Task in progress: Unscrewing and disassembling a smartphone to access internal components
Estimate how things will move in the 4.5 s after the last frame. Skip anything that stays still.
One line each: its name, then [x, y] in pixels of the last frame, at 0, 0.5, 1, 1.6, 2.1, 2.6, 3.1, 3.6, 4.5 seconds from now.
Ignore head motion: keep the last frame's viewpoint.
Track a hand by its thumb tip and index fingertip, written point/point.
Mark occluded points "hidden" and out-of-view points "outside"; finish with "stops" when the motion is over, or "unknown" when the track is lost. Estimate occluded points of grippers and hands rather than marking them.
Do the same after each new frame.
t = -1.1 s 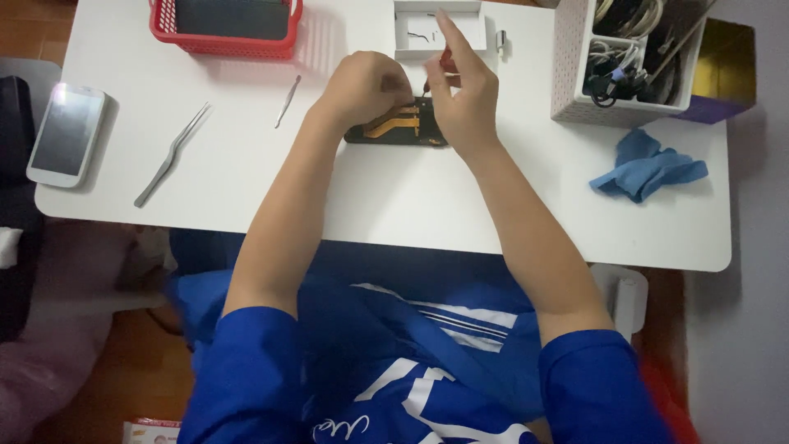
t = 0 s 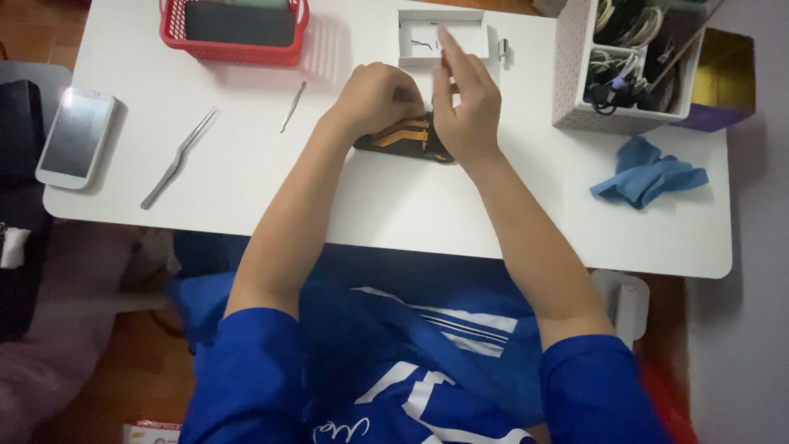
right hand: [442, 68]/[441, 32] [438, 65]/[439, 36] [435, 66]/[438, 35] [427, 71]/[437, 47] [433, 71]/[431, 52] [432, 70]/[432, 55] [438, 67]/[440, 43] [457, 65]/[454, 31] [456, 65]/[457, 24]

